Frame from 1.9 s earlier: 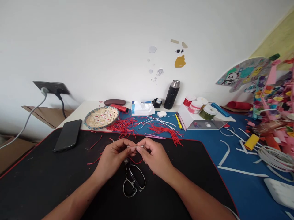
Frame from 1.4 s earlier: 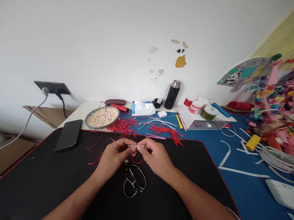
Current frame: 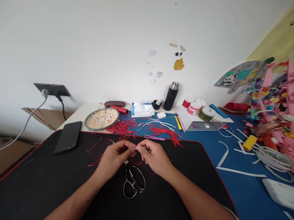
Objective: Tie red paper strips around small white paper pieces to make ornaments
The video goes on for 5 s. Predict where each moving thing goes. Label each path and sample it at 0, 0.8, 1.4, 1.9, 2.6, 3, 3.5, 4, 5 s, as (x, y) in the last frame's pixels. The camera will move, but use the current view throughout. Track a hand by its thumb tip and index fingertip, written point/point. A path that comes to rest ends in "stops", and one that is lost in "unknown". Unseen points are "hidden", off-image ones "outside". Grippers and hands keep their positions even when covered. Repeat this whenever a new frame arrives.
thin red paper strip: hidden hidden hidden hidden hidden hidden (162, 146) (141, 156) (133, 155)
right hand: (138, 148)/(136, 151) (139, 147)/(138, 152) (136, 146)/(137, 152) (147, 139)/(147, 143) (170, 134)/(169, 134) (171, 131)/(171, 133) (158, 136)/(160, 141) (139, 149)/(139, 151) (135, 163)/(135, 167)

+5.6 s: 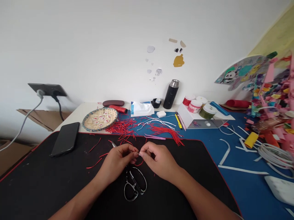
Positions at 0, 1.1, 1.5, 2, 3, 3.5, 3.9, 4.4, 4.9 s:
small folded white paper piece: (140, 153) (140, 148) (139, 151) (144, 155) (140, 149) (137, 147) (139, 149) (139, 151) (142, 155)
thin red paper strip: (138, 153) (135, 155) (136, 154) (133, 155) (140, 159) (125, 155) (127, 157) (135, 150) (139, 147)
left hand: (141, 153)/(139, 155) (134, 149)/(135, 151) (136, 151)/(137, 154) (140, 155)/(138, 156) (138, 148)/(135, 150) (137, 146)/(133, 147) (138, 148)/(135, 149) (138, 149)/(136, 150) (141, 153)/(139, 155)
right hand: (141, 153)/(141, 156) (135, 162)/(136, 164) (139, 156)/(139, 159) (139, 152)/(141, 155) (133, 158)/(139, 163) (139, 154)/(137, 151) (135, 160)/(131, 158) (138, 153)/(136, 156) (141, 149)/(139, 152)

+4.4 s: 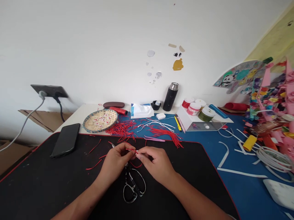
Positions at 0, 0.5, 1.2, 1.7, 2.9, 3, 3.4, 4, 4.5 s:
small folded white paper piece: (138, 152) (142, 156) (143, 159) hidden hidden hidden (138, 158) (145, 161) hidden
left hand: (138, 151)/(136, 152) (140, 154)/(138, 156) (140, 156)/(140, 157) (140, 155)/(139, 157) (139, 158)/(140, 160) (140, 158)/(141, 158) (140, 157)/(143, 144) (142, 157)/(142, 159) (139, 154)/(139, 155)
right hand: (137, 155)/(135, 157) (140, 150)/(138, 153) (138, 152)/(138, 152) (138, 155)/(138, 154) (138, 158)/(134, 159) (138, 158)/(134, 159) (138, 157)/(137, 158) (139, 152)/(140, 152) (137, 158)/(141, 155)

